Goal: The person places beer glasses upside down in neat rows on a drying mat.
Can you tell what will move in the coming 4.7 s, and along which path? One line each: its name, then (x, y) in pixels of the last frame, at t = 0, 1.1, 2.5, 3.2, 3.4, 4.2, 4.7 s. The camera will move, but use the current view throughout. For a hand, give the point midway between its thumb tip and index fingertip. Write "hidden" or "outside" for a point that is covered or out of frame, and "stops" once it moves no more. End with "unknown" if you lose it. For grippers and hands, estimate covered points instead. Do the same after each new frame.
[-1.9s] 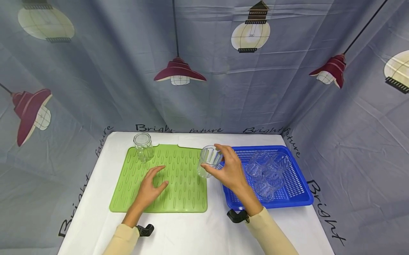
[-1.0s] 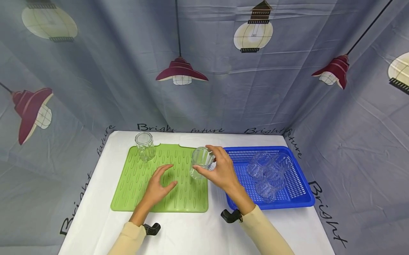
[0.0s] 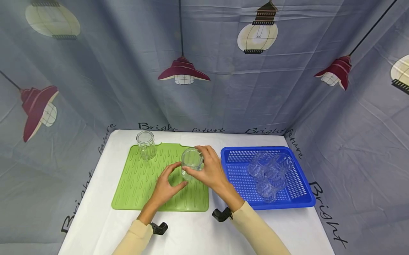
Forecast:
clear glass beer mug: (191, 163) (186, 167) (191, 169) (193, 169) (194, 170) (196, 171) (182, 174)
right hand: (195, 158) (192, 161) (203, 157) (209, 157) (210, 157) (213, 159) (214, 162)

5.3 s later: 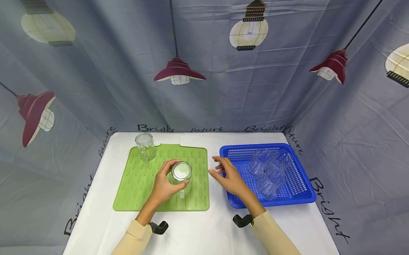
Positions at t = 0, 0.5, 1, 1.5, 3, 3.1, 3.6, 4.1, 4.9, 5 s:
clear glass beer mug: (181, 175) (179, 173) (174, 170) (170, 164) (171, 156) (171, 155) (173, 150) (173, 148) stops
left hand: (189, 172) (186, 170) (181, 166) (177, 160) (178, 151) (178, 150) (179, 144) (178, 142) (174, 137) (174, 137)
right hand: (216, 164) (228, 162) (243, 158) (258, 154) (268, 155) stops

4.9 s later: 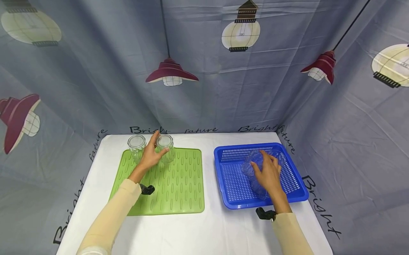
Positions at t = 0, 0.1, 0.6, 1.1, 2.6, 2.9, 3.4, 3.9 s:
left hand: (168, 139) (168, 139) (167, 139) (165, 139) (134, 161) (128, 169) (130, 177) (135, 183)

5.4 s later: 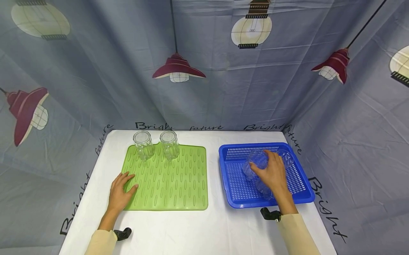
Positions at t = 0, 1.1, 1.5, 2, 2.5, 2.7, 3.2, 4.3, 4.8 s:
clear glass beer mug: (255, 164) (253, 161) (253, 160) (250, 160) (245, 160) (243, 159) (239, 158) (230, 160) (224, 161)
left hand: (140, 180) (140, 180) (140, 181) (140, 180) (140, 181) (140, 180) (140, 180) (155, 179) (162, 178)
right hand: (264, 157) (261, 155) (261, 154) (258, 153) (252, 153) (250, 153) (246, 153) (236, 154) (230, 156)

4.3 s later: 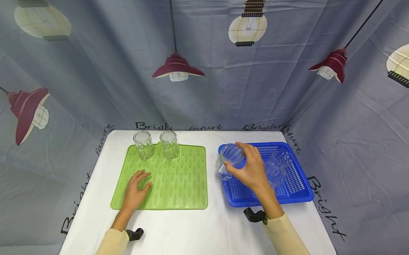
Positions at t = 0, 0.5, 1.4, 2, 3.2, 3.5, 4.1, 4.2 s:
clear glass beer mug: (229, 159) (223, 161) (214, 163) (209, 163) (195, 171) (194, 172) stops
left hand: (155, 178) (162, 177) (176, 176) (188, 177) (198, 176) (198, 178) stops
right hand: (236, 153) (229, 155) (219, 158) (213, 158) (200, 166) stops

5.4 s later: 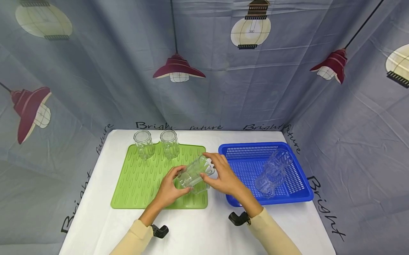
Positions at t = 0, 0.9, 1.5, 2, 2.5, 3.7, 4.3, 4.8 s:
clear glass beer mug: (195, 173) (197, 174) (183, 177) (184, 177) (185, 176) (189, 162) (192, 153) (195, 151)
left hand: (194, 178) (193, 179) (193, 174) (193, 174) (194, 173) (197, 157) (200, 148) (202, 146)
right hand: (207, 164) (214, 166) (216, 167) (216, 168) (223, 168) (254, 170) (270, 170) (275, 173)

